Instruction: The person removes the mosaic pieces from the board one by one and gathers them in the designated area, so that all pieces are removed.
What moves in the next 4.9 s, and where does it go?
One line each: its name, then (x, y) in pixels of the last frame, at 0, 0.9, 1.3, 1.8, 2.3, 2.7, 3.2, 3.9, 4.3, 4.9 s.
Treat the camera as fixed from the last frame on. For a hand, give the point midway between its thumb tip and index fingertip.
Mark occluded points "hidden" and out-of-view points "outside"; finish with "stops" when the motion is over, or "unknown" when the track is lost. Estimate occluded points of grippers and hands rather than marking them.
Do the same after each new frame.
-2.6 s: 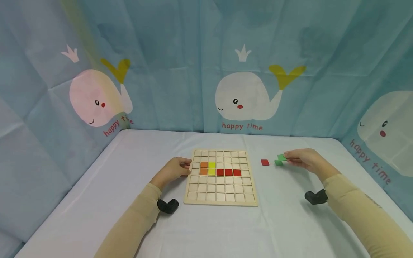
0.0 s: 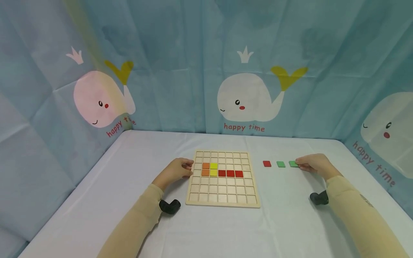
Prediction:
right hand: (294, 163) (279, 153) (260, 155) (239, 157) (224, 161) (218, 162) (214, 163) (212, 165) stops

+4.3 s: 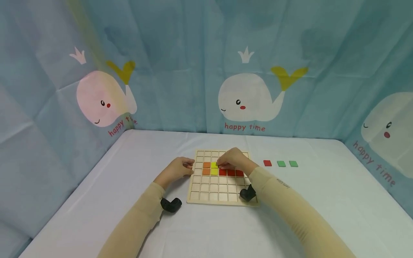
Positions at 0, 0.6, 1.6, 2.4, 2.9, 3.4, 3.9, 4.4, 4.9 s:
yellow square tile: (214, 165) (214, 164) (226, 160) (241, 160) (250, 159) (259, 159) (268, 159) (279, 159) (288, 159)
right hand: (212, 164) (212, 161) (224, 158) (240, 156) (249, 156) (258, 155) (268, 156) (279, 156) (287, 157)

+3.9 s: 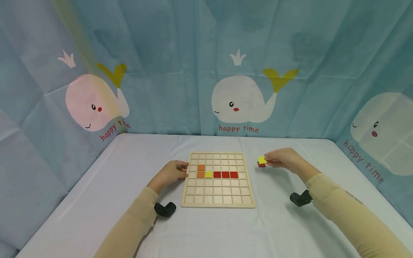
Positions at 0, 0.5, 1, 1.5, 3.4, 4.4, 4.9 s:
yellow square tile: (262, 160) (272, 160) (281, 160) (290, 161) (297, 164) stops
right hand: (262, 157) (272, 157) (281, 157) (291, 158) (296, 154) (240, 156) (223, 160)

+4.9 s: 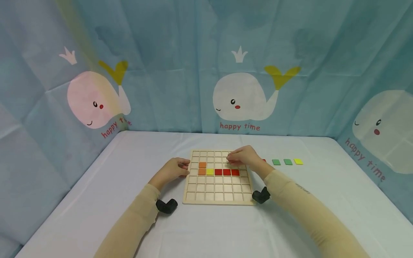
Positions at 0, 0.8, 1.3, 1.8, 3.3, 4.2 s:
orange square tile: (203, 165) (203, 165) (203, 165) (202, 165) (202, 164) (217, 161)
right hand: (224, 158) (206, 161) (201, 163) (200, 162) (199, 161) (216, 158)

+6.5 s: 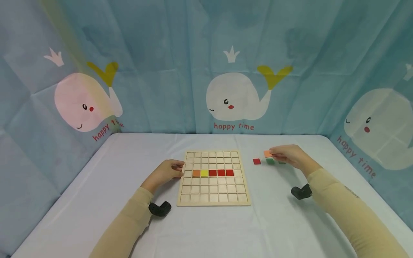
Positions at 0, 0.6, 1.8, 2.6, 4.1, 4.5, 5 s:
orange square tile: (268, 154) (279, 153) (303, 157) stops
right hand: (267, 151) (276, 150) (302, 155) (307, 157) (301, 152) (289, 150) (267, 151)

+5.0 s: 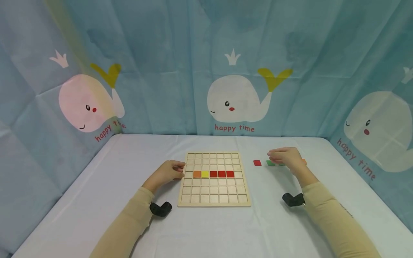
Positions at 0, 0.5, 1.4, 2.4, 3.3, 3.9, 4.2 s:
right hand: (268, 153) (252, 157) (234, 168) (230, 173) stops

